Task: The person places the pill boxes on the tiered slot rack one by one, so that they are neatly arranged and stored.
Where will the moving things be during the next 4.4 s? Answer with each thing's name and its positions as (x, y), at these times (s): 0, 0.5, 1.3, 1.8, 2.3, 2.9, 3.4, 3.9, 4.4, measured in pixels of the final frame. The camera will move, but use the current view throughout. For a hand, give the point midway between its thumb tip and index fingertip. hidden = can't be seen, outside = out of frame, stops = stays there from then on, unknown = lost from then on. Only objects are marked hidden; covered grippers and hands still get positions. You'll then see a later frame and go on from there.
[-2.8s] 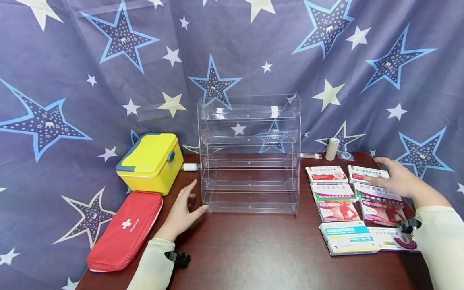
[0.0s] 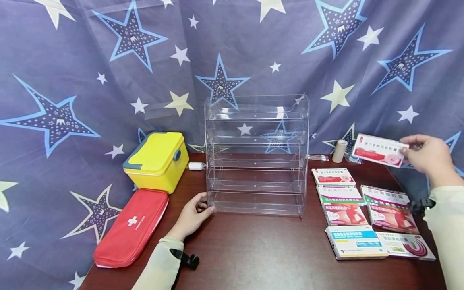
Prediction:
white and red pill box: (380, 151) (356, 97) (261, 93) (239, 100) (229, 106) stops
right hand: (395, 145) (377, 93) (276, 83) (251, 91) (242, 96) (251, 96) (310, 116) (338, 154) (340, 168)

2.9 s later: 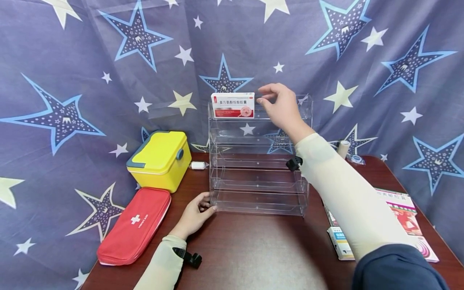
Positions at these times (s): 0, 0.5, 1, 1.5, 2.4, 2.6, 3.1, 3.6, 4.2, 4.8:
white and red pill box: (336, 177) (336, 177) (336, 177) (336, 177) (339, 177) (338, 177) (339, 175) (342, 171) (353, 100) (299, 74)
right hand: (255, 96) (313, 117) (341, 155) (343, 169) (341, 173) (341, 173) (343, 173) (352, 165) (370, 105) (319, 75)

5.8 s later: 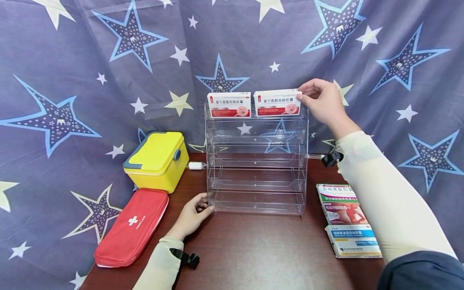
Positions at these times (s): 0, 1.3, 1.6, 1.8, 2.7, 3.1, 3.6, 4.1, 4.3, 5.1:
white, green and magenta pill box: (376, 194) (376, 194) (376, 194) (376, 194) (387, 195) (386, 194) (387, 193) (385, 191) (387, 181) (354, 130)
right hand: (294, 94) (318, 99) (352, 131) (365, 155) (392, 193) (392, 195) (395, 194) (401, 190) (404, 181) (376, 136)

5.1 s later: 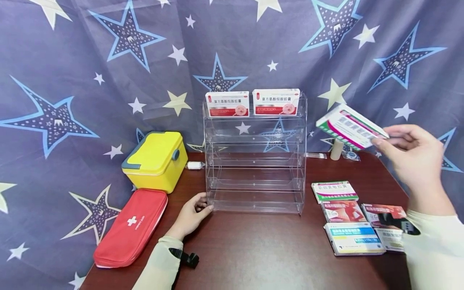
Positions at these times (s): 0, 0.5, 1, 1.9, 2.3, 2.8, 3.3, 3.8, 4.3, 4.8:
white, green and magenta pill box: (352, 128) (281, 113) (247, 123) (229, 130) stops
right hand: (374, 134) (301, 115) (259, 118) (242, 123) (242, 124) (243, 124) (286, 140) (335, 173) (338, 183) (338, 186)

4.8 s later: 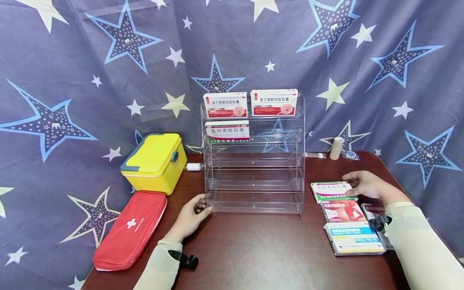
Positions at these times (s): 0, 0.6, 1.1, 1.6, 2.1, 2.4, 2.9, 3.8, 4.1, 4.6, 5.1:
white, green and magenta pill box: (334, 192) (335, 191) (337, 189) (340, 184) (352, 142) (344, 116) (289, 109) (275, 128) stops
right hand: (338, 186) (339, 188) (342, 185) (351, 178) (370, 146) (366, 118) (309, 106) (290, 117) (291, 119) stops

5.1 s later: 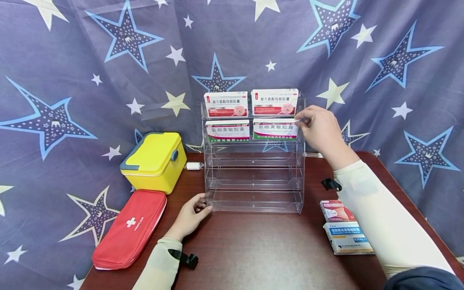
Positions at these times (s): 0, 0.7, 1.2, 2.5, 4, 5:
red pill box with body picture: (382, 214) (382, 214) (382, 214) (387, 215) (390, 198) (279, 147)
right hand: (292, 120) (349, 157) (385, 192) (389, 210) (405, 191) (294, 140)

